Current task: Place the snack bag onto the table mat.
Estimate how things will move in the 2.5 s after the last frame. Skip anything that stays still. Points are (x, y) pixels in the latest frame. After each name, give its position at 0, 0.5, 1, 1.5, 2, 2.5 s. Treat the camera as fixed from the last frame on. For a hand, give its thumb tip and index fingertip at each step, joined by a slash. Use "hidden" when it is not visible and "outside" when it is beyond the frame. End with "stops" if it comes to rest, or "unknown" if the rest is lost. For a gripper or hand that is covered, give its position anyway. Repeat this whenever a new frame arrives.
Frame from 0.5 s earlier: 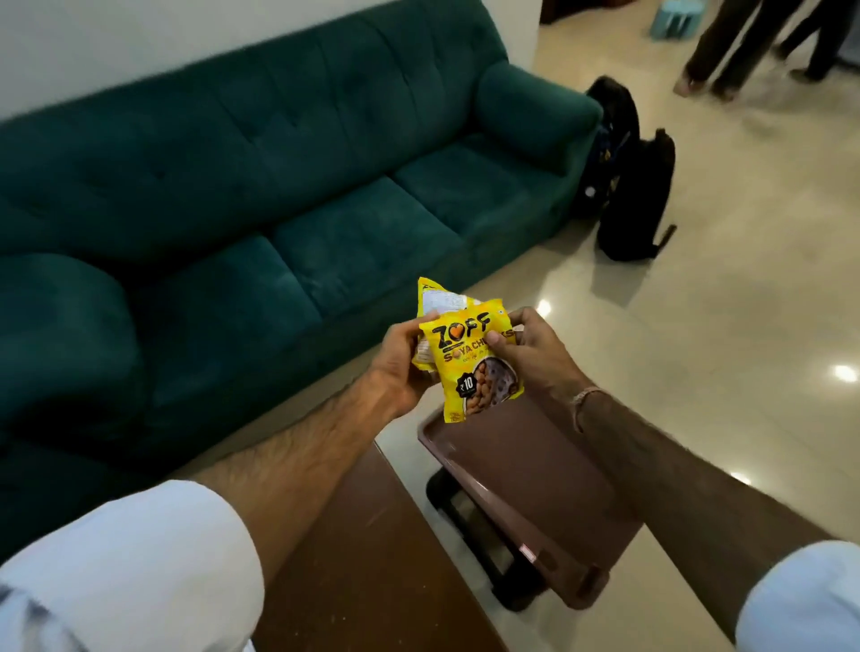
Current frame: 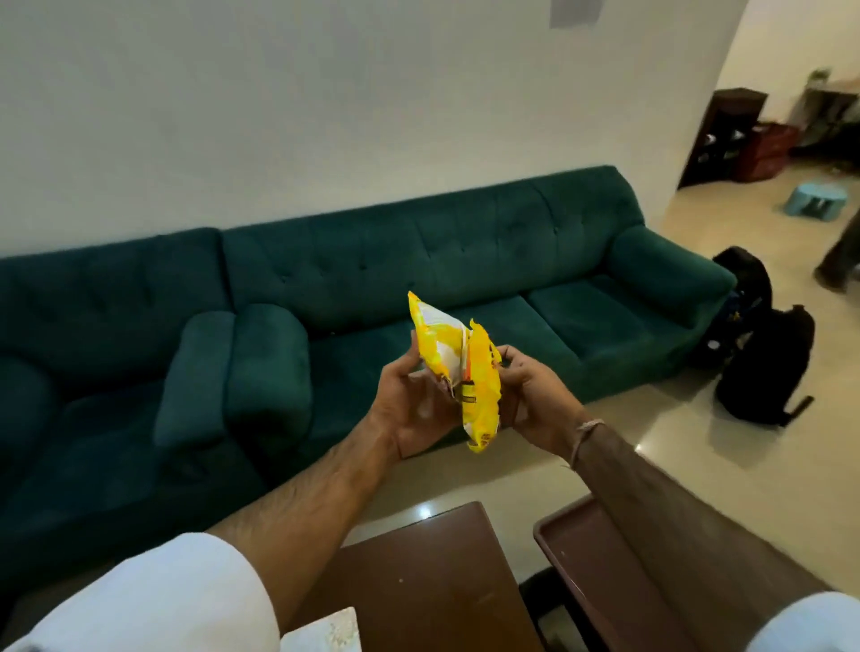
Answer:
yellow Zoff snack bag: (438, 344) (162, 438) outside outside outside outside
yellow Zoff snack bag: (481, 386) (258, 476) (235, 619) outside outside outside
left hand: (425, 340)/(480, 360) (124, 408)/(195, 406) outside/(78, 651) outside outside outside
right hand: (485, 366)/(483, 364) (260, 431)/(258, 434) (253, 571)/(255, 558) outside outside outside

